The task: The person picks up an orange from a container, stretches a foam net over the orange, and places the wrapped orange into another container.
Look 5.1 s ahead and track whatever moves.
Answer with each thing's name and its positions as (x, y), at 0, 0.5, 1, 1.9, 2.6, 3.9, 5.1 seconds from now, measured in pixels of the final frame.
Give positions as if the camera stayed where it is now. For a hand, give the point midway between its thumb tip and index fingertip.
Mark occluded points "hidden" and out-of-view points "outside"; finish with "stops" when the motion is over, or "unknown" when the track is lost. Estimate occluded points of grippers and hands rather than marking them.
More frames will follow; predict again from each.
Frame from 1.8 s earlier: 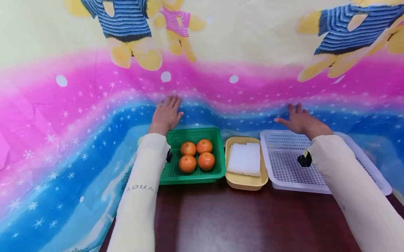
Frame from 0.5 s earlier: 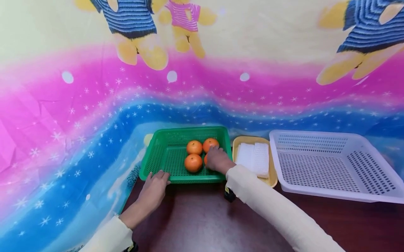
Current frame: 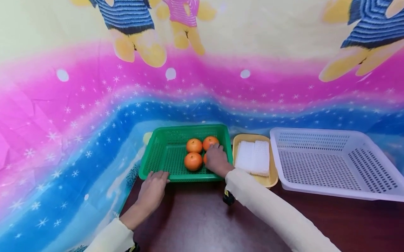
orange: (208, 160) (210, 155) (216, 154) (237, 174) (252, 194) (253, 206) (253, 207)
left hand: (170, 178) (170, 176) (171, 176) (236, 168) (254, 193) (255, 205) (254, 206)
right hand: (212, 156) (210, 155) (215, 153) (236, 174) (253, 196) (256, 207) (257, 196)

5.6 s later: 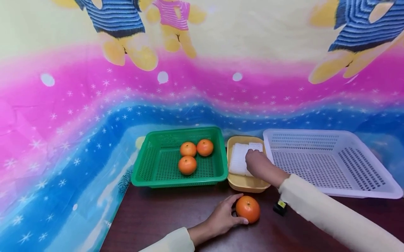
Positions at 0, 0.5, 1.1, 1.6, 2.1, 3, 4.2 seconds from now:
white foam net: (255, 148) (254, 155) (250, 155) (248, 141) (249, 146) (260, 171) (249, 185)
left hand: (249, 209) (249, 209) (249, 209) (249, 209) (248, 208) (248, 206) (239, 178)
right hand: (253, 162) (254, 148) (251, 153) (255, 140) (251, 141) (255, 167) (251, 174)

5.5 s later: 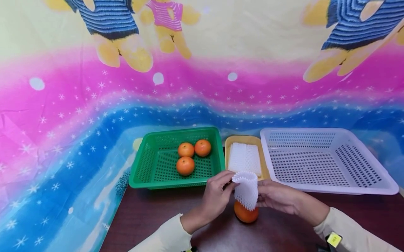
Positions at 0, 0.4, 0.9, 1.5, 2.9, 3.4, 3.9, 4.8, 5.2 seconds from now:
white foam net: (246, 190) (245, 191) (246, 189) (245, 185) (243, 176) (247, 176) (246, 176) (250, 179) (249, 189)
left hand: (244, 181) (243, 182) (243, 181) (240, 174) (243, 176) (241, 174) (237, 172) (233, 173) (229, 174)
right hand: (247, 191) (247, 192) (248, 191) (249, 183) (249, 171) (252, 172) unknown

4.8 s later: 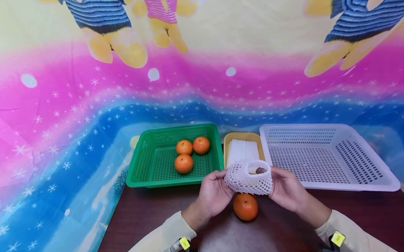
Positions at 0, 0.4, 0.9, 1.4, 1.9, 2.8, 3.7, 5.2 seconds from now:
orange: (246, 207) (246, 207) (246, 207) (246, 207) (246, 207) (247, 206) (246, 202) (246, 188)
white foam net: (249, 178) (248, 188) (246, 193) (245, 201) (247, 207) (247, 206) (246, 204) (246, 191)
left hand: (232, 172) (228, 173) (228, 182) (230, 191) (234, 196) (234, 196) (239, 196) (248, 186)
right hand: (267, 166) (262, 181) (268, 178) (262, 188) (260, 194) (257, 195) (258, 189) (258, 195)

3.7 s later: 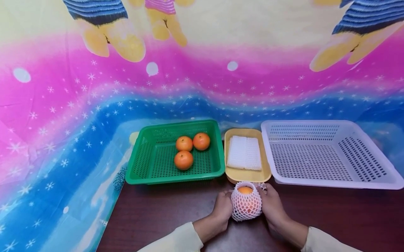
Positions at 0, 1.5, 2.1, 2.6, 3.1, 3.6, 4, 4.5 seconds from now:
orange: (246, 201) (246, 186) (247, 181) (248, 183) (270, 156) (283, 135) (286, 139) (284, 143)
white foam net: (246, 202) (246, 189) (247, 185) (248, 186) (269, 156) (281, 135) (285, 138) (282, 144)
left hand: (239, 193) (249, 184) (247, 178) (248, 179) (262, 172) (291, 181) (289, 178) (288, 179)
right hand: (259, 187) (258, 193) (255, 178) (254, 180) (274, 155) (285, 136) (289, 138) (287, 143)

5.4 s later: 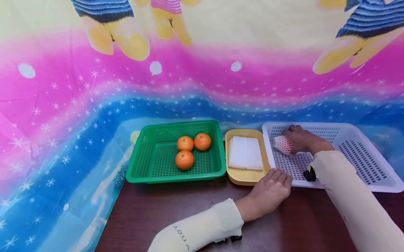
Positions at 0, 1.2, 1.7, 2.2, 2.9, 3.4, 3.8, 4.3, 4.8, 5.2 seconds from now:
white foam net: (284, 144) (294, 145) stops
orange: (184, 160) (184, 160) (183, 162) (182, 165) (178, 165) (194, 149) (215, 153) (236, 168) (241, 181) (245, 185)
left hand: (290, 179) (168, 179) (160, 177) (158, 177) (159, 177) (158, 178) (159, 178) (166, 176) (222, 182) (246, 185)
right hand: (288, 145) (207, 153) (182, 160) (182, 166) (177, 166) (192, 150) (213, 152) (235, 167) (241, 180) (246, 185)

